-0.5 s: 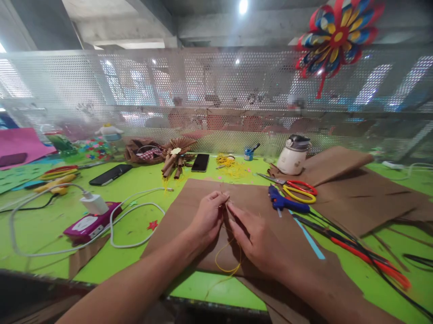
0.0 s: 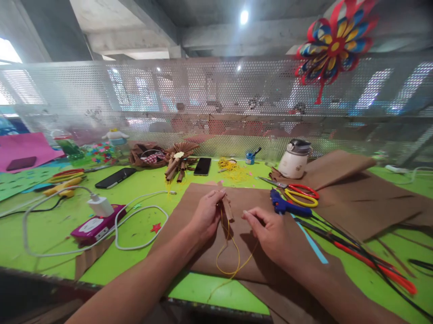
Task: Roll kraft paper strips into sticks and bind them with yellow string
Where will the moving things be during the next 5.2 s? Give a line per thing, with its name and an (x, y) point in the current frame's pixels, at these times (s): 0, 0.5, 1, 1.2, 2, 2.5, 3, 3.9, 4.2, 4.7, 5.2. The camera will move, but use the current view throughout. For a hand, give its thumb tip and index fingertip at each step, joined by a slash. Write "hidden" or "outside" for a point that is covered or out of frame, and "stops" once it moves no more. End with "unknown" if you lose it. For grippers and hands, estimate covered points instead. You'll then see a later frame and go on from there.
folded brown kraft paper bundle: (226, 202) (229, 208) (234, 209) (238, 205) (253, 200) (243, 210) (250, 191) (243, 210) (241, 211) (241, 211) (237, 215)
yellow string: (230, 259) (231, 264) (231, 265) (234, 263) (240, 258) (240, 260) (239, 236) (238, 252) (239, 259) stops
left hand: (228, 192)/(225, 198) (229, 190)/(233, 195) (232, 190)/(235, 193) (235, 190)/(240, 192) (243, 202)/(249, 204) (244, 200)/(251, 200) (219, 180)/(218, 178) (245, 200)/(246, 206) (245, 201)/(248, 204) (243, 200)/(251, 204) (248, 206)/(246, 206)
right hand: (246, 214)/(244, 226) (244, 220)/(238, 217) (235, 224)/(231, 232) (239, 219)/(237, 230) (272, 199)/(264, 174) (258, 212)/(246, 203) (256, 200)/(252, 201) (250, 208)/(240, 219) (246, 212)/(241, 215) (248, 212)/(244, 225) (245, 215)/(239, 221)

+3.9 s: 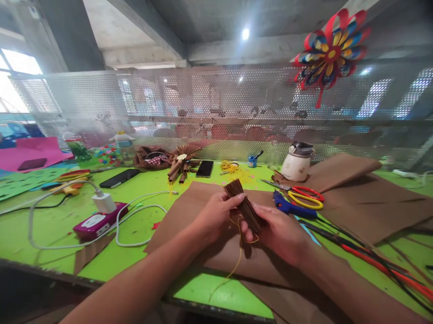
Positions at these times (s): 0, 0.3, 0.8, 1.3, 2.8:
folded brown kraft paper bundle: (244, 206) (242, 208) (242, 208) (238, 213) (243, 192)
left hand: (246, 197)/(247, 203) (246, 197)/(249, 201) (244, 197)/(252, 201) (250, 203)/(247, 204) (245, 196)/(249, 192)
right hand: (252, 205)/(241, 216) (247, 209)/(242, 213) (249, 208)/(245, 222) (246, 213)/(241, 220) (256, 197)/(252, 201)

